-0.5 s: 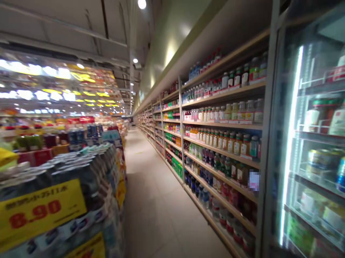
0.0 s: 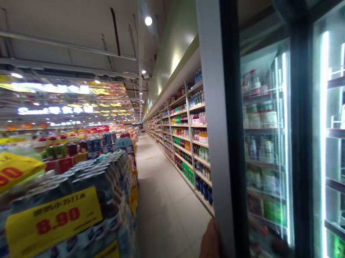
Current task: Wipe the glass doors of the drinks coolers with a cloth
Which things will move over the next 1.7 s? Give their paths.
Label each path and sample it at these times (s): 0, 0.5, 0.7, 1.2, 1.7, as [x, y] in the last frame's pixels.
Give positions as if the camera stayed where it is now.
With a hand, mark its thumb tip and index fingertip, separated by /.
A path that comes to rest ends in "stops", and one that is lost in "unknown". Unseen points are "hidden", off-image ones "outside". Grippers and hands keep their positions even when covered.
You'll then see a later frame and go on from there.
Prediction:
patterned cleaning cloth: hidden [236, 170] [225, 158] [225, 161] [246, 149]
black-framed glass cooler door: [253, 136] [241, 135] [238, 135] [236, 135] [224, 138]
left hand: [214, 227]/[227, 220] [195, 178]/[185, 170] [191, 167]/[185, 162] [191, 155]/[188, 154] [194, 150]/[189, 151]

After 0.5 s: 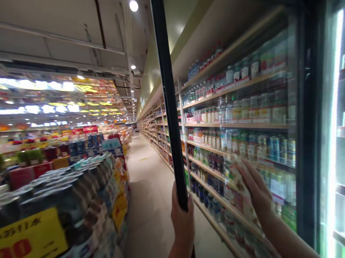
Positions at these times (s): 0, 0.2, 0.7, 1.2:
patterned cleaning cloth: [239, 185] [223, 166] [222, 167] [245, 153]
black-framed glass cooler door: [240, 136] [236, 136] [233, 136] [220, 139]
left hand: [185, 194]/[174, 183] [181, 177]/[174, 171] [183, 160]/[180, 158] [187, 154]/[181, 154]
right hand: [232, 184]/[233, 168] [221, 169]/[221, 154] [224, 174]/[216, 164] [245, 158]/[245, 149]

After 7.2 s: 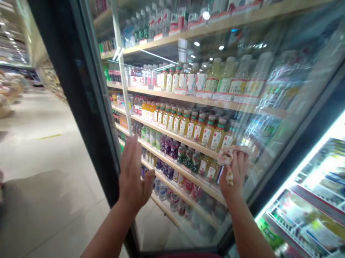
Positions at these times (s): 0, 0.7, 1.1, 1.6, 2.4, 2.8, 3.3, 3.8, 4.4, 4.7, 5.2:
patterned cleaning cloth: [231, 158] [232, 135] [238, 135] [212, 151] [184, 172] [185, 178] [181, 213] [234, 222] [226, 193] [239, 171] [208, 152]
black-framed glass cooler door: hidden [192, 110] [196, 109] [191, 112] [187, 115] [189, 118] [193, 122] [197, 127] [198, 112] [195, 107] [190, 107]
right hand: [226, 166]/[236, 152] [219, 141]/[236, 127] [234, 140]/[246, 124] [209, 157]/[215, 142] [178, 184]/[188, 166] [171, 187]/[166, 181] [180, 231]/[168, 217] [211, 241]/[239, 219] [209, 208]/[211, 187] [220, 174]/[251, 156] [191, 164]/[203, 143]

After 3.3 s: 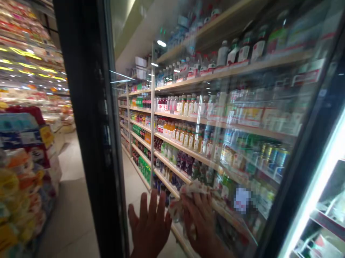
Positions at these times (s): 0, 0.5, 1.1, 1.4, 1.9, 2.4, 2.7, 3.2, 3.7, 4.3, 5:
patterned cleaning cloth: [191, 199] [220, 197] [224, 191] [233, 175] [211, 160] [197, 168] [222, 158] [212, 157] [214, 148] [198, 149] [193, 148]
black-framed glass cooler door: [199, 140] [201, 143] [203, 134] [202, 130] [199, 130] [196, 128] [196, 125] [197, 126] [200, 124] [204, 122] [200, 123]
left hand: [170, 208]/[165, 196] [173, 230]/[166, 221] [169, 206]/[165, 198] [169, 194]/[165, 184] [170, 180]/[167, 170] [172, 173]/[168, 162] [174, 169]/[169, 159] [177, 162]/[173, 152] [180, 158]/[176, 148] [183, 154]/[179, 145] [181, 155]/[178, 146]
right hand: [191, 214]/[183, 197] [208, 211]/[220, 191] [212, 201]/[213, 185] [220, 177]/[239, 164] [200, 169]/[206, 153] [194, 174]/[190, 159] [213, 162]/[222, 152] [205, 162]/[210, 152] [210, 153]/[213, 143] [196, 157]/[190, 144] [190, 154]/[190, 143]

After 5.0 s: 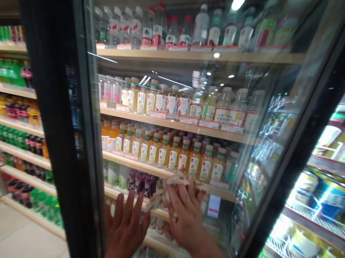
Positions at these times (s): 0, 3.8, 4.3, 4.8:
patterned cleaning cloth: [178, 188] [287, 217] [308, 227] [306, 217]
right hand: [173, 204]/[171, 183] [267, 231]/[284, 207] [307, 241]/[302, 211] [296, 241]/[312, 211]

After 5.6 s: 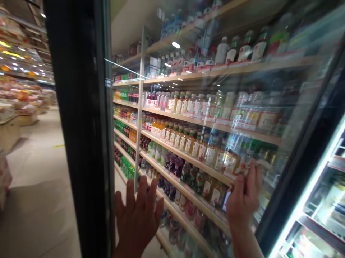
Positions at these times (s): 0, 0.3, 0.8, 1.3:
patterned cleaning cloth: [248, 169] [209, 183] [205, 174] [208, 143]
right hand: [239, 179]/[251, 165] [207, 195]/[205, 184] [206, 187]/[204, 174] [211, 159]/[207, 140]

